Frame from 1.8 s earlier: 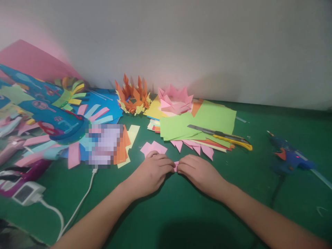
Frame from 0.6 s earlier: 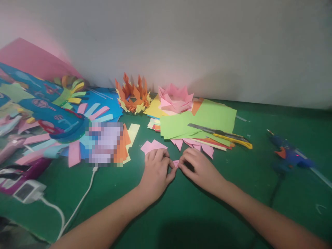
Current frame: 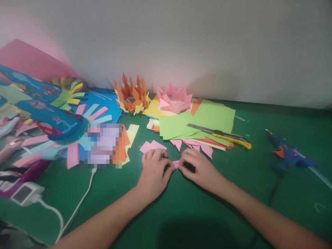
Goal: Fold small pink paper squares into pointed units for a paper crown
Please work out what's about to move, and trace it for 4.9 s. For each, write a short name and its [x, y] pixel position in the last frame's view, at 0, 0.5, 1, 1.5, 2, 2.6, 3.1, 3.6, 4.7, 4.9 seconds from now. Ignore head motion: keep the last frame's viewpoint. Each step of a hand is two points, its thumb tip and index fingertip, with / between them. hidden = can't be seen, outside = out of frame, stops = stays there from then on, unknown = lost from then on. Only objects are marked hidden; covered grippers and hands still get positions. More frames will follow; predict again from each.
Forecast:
right hand: [192, 167]/[192, 171] [192, 169]/[191, 173] [192, 167]/[192, 171] [193, 168]/[192, 170] [192, 166]/[191, 169] [192, 169]/[191, 173] [192, 167]/[191, 170] [191, 168]/[192, 171] [194, 167]/[188, 166] [198, 166]/[186, 164]

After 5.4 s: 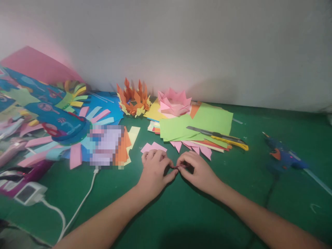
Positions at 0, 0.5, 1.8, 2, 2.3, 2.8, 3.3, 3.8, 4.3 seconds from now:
folded pink paper unit: [177, 167] [178, 164] [179, 172] [179, 172] [179, 173] [179, 180] [179, 173] [176, 167] [177, 171]
left hand: [185, 170]/[182, 169] [189, 167]/[187, 168] [192, 171]/[186, 174] [192, 172]/[186, 174] [192, 172]/[186, 174] [194, 178]/[187, 180] [191, 172]/[184, 174] [193, 171]/[183, 172] [191, 167]/[187, 175]

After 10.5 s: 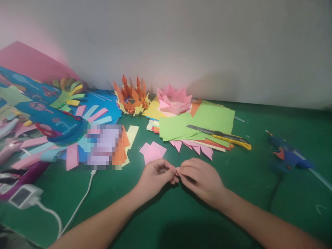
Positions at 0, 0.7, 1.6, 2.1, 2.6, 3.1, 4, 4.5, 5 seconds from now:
right hand: [191, 177]/[188, 180] [190, 175]/[189, 180] [192, 179]/[187, 181] [188, 173]/[188, 176] [188, 171]/[191, 177] [189, 174]/[192, 177] [187, 175]/[190, 177] [189, 171]/[192, 174] [188, 167]/[189, 169]

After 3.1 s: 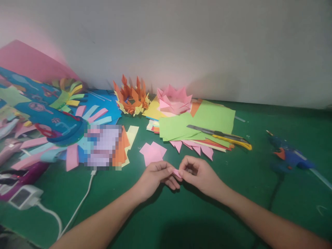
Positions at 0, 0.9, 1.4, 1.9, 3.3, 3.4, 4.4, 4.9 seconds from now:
folded pink paper unit: [177, 174] [176, 173] [179, 171] [177, 170] stops
left hand: [189, 171]/[188, 178] [188, 175]/[182, 176] [192, 175]/[184, 177] [186, 171]/[181, 175] [188, 175]/[182, 177] [187, 175]/[181, 177] [189, 173]/[183, 178] [189, 178]/[185, 180]
right hand: [189, 174]/[193, 177] [188, 176]/[190, 177] [189, 171]/[192, 175] [189, 167]/[190, 169] [189, 174]/[186, 179] [188, 174]/[185, 179] [191, 173]/[188, 175] [191, 174]/[188, 175]

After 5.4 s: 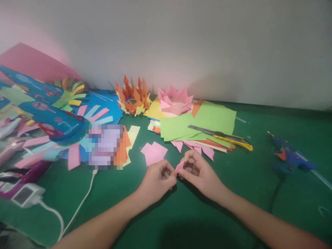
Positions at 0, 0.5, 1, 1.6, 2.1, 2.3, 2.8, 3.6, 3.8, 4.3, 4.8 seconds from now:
folded pink paper unit: [179, 168] [179, 167] [183, 168] [185, 167] [185, 166] [185, 167] [181, 164] [181, 167] [182, 168] [182, 183] [218, 157]
left hand: [187, 177]/[184, 179] [186, 176]/[183, 179] [191, 178]/[190, 179] [193, 176]/[189, 178] [193, 174]/[186, 176] [192, 176]/[186, 179] [190, 170]/[183, 174] [183, 174]/[185, 176] [186, 175]/[187, 177] [197, 189]/[191, 184] [183, 172]/[185, 174]
right hand: [189, 171]/[196, 168] [190, 174]/[194, 163] [193, 169]/[199, 164] [195, 168]/[202, 162] [194, 167]/[200, 163] [195, 168]/[199, 163] [194, 165]/[189, 163] [193, 173]/[193, 167] [192, 174]/[192, 170] [202, 188]/[193, 188] [237, 165]/[232, 164]

